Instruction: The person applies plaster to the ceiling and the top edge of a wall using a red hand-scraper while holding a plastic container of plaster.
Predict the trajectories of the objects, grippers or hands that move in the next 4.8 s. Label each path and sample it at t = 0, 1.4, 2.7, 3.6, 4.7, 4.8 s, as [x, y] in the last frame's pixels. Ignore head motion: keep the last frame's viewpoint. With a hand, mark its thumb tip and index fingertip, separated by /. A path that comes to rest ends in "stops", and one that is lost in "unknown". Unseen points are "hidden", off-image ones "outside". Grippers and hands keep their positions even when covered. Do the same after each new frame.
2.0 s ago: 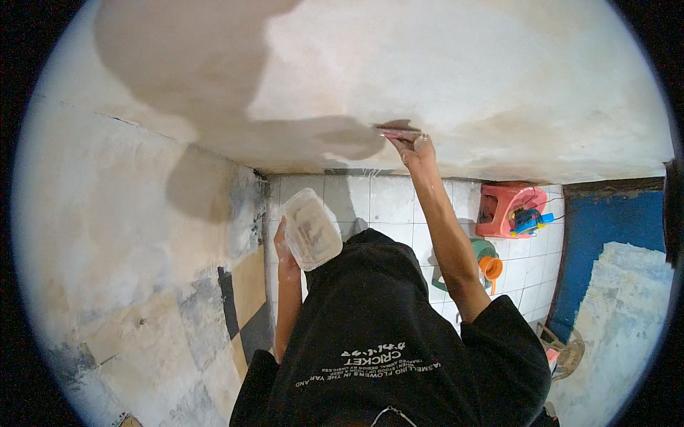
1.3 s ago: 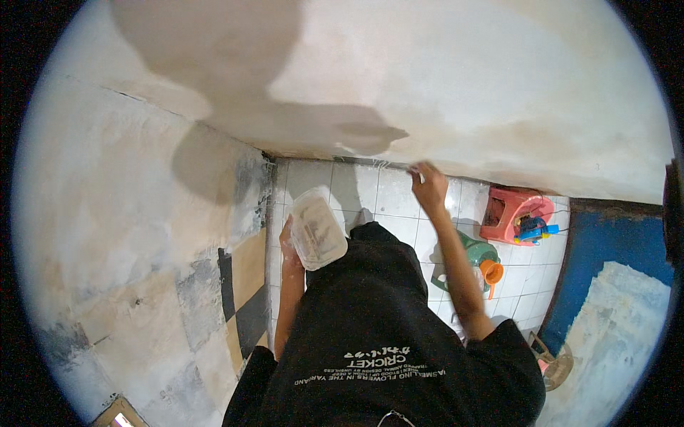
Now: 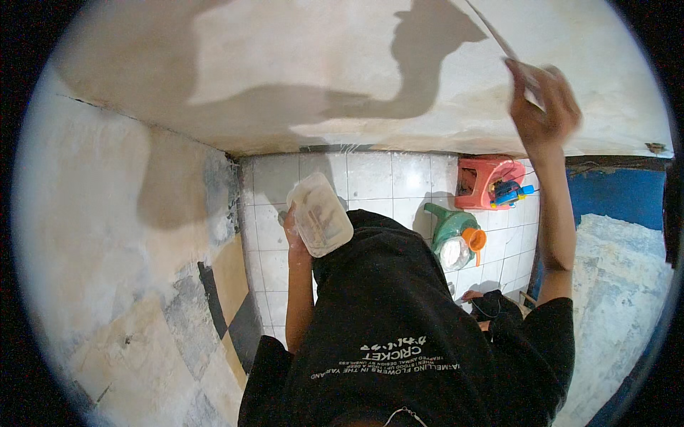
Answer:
translucent plastic container: [320, 215] [308, 227] [323, 223] [331, 203] [400, 282] [419, 279]
red hand-scraper: [511, 56] [391, 105] [406, 131] [411, 90] [471, 284] [478, 292]
left hand: [291, 204]/[311, 191] [280, 214]/[299, 205] [297, 210]/[313, 202] [283, 194]/[310, 174] [370, 276]/[389, 265] [393, 270]/[407, 259]
right hand: [519, 70]/[521, 65] [395, 113]/[392, 108] [408, 129]/[405, 124] [432, 101]/[424, 92] [479, 290]/[479, 283] [486, 298]/[484, 290]

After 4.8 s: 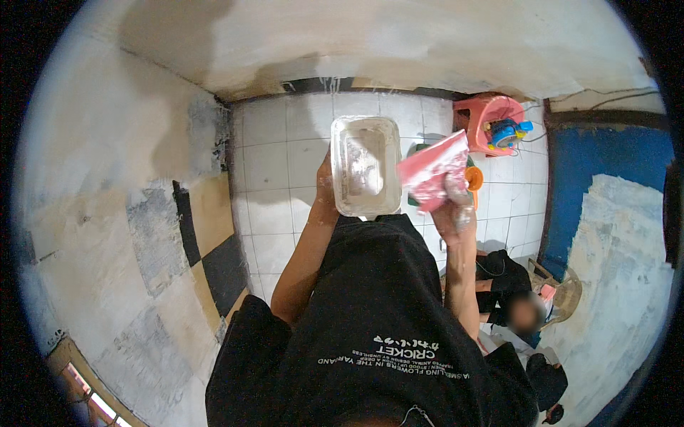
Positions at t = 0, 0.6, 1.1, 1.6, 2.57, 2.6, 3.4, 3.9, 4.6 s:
translucent plastic container: [366, 167] [519, 142] [494, 128] [485, 147] [428, 196] [425, 197] [417, 201] [438, 203] [459, 201]
red hand-scraper: [436, 171] [522, 172] [500, 155] [493, 168] [482, 189] [479, 191] [439, 196] hidden hidden
left hand: [331, 151]/[350, 142] [442, 146]/[450, 146] [445, 131]/[450, 148] [448, 143]/[451, 142] [415, 188]/[419, 188] [413, 189]/[418, 190] [414, 194]/[414, 195] [435, 195]/[433, 196] [456, 194]/[453, 196]
right hand: [448, 178]/[445, 170] [533, 179]/[531, 172] [512, 160]/[510, 154] [505, 170]/[499, 167] [485, 195]/[483, 196] [482, 195]/[481, 195] [444, 202]/[445, 197] [441, 199]/[440, 199] [450, 215]/[447, 214]

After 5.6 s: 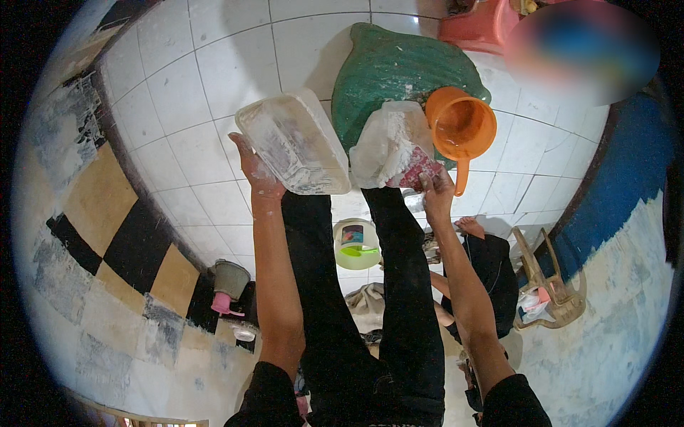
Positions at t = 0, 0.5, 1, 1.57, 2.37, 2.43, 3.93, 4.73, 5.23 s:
translucent plastic container: [294, 142] [333, 133] [368, 134] [367, 133] [360, 129] [361, 127] [332, 184] [302, 188] [315, 157]
red hand-scraper: [416, 169] [448, 198] [379, 156] [352, 152] [354, 152] [358, 148] [411, 167] [394, 149] [421, 188]
left hand: [229, 135]/[270, 109] [271, 123]/[307, 103] [301, 125]/[340, 103] [299, 131]/[342, 113] [297, 124]/[332, 107] [299, 123]/[333, 106] [286, 151]/[318, 146] [257, 169]/[288, 153] [257, 148]/[292, 128]
right hand: [422, 175]/[424, 165] [465, 212]/[469, 200] [396, 183]/[403, 171] [364, 180]/[364, 153] [365, 176]/[362, 149] [364, 173]/[361, 147] [416, 173]/[421, 166] [403, 154]/[404, 142] [437, 198]/[438, 186]

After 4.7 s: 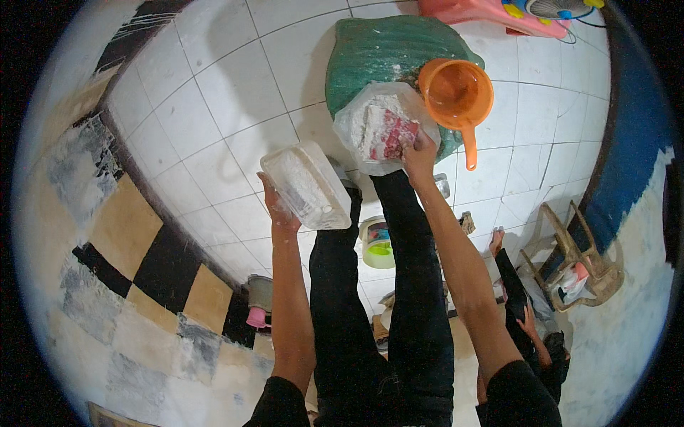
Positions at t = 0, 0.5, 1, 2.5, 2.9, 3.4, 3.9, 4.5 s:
translucent plastic container: [306, 186] [311, 153] [346, 133] [367, 109] [298, 133] [305, 125] [268, 98] [249, 105]
red hand-scraper: [395, 135] [424, 165] [335, 160] [404, 104] [321, 120] [328, 107] [307, 60] [279, 66]
orange water dipper: [456, 95] [456, 95] [456, 95] [456, 95] [455, 97] [484, 69] outside outside
left hand: [259, 174]/[288, 155] [253, 152]/[286, 129] [270, 136]/[322, 111] [287, 109]/[327, 82] [233, 139]/[270, 108] [235, 137]/[272, 104] [175, 122]/[236, 71] [161, 132]/[219, 75]
right hand: [405, 138]/[404, 126] [442, 172]/[442, 160] [355, 187]/[351, 160] [532, 144]/[538, 116] [467, 129]/[461, 139] [490, 124]/[489, 149] [506, 157]/[507, 172] [492, 135]/[497, 154]

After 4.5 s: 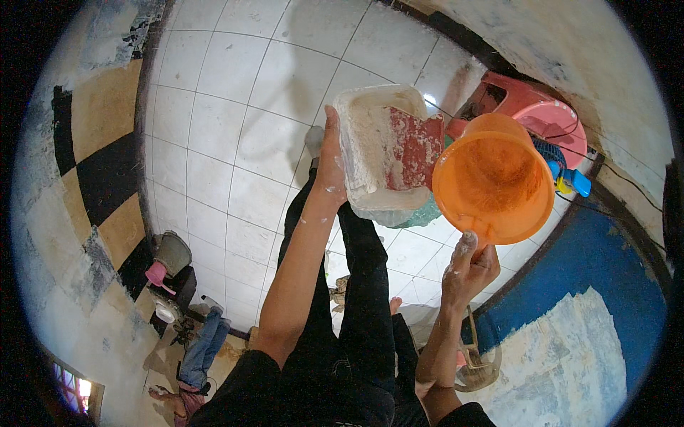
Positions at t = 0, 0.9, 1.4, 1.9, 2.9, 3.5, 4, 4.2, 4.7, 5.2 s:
translucent plastic container: [382, 147] [380, 163] [382, 170] [378, 166] [326, 184] [319, 193] [310, 206] [248, 206] hidden hidden
red hand-scraper: [414, 148] [407, 170] [407, 176] [405, 170] [344, 188] [345, 196] [346, 208] [292, 207] hidden hidden
orange water dipper: [494, 181] [489, 177] [491, 173] [484, 189] [443, 197] [438, 198] [445, 201] stops
left hand: [325, 108]/[365, 105] [325, 123]/[365, 120] [329, 131]/[369, 128] [328, 130]/[367, 126] [282, 159]/[312, 150] unknown
right hand: [471, 231]/[465, 238] [468, 226]/[463, 238] [467, 225]/[466, 231] [460, 237]/[462, 239] [442, 217]/[431, 229] [445, 220]/[434, 222] [453, 268]/[462, 246] [306, 296]/[357, 232] unknown

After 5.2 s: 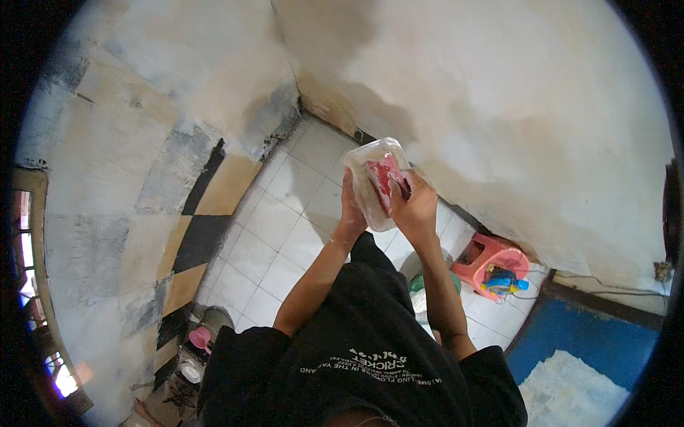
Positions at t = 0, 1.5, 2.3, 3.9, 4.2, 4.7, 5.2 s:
translucent plastic container: [377, 183] [354, 88] [344, 92] [344, 96] stops
red hand-scraper: [388, 179] [368, 72] [348, 76] [353, 79] [345, 82] [343, 76] [349, 84]
left hand: [343, 167]/[377, 160] [325, 67]/[359, 71] [318, 72]/[350, 74] [315, 75]/[352, 79] stops
right hand: [395, 184]/[398, 172] [375, 68]/[380, 63] [353, 75]/[358, 69] [358, 82]/[363, 73] [351, 85]/[355, 76] [348, 75]/[354, 71] [356, 82]/[361, 78]

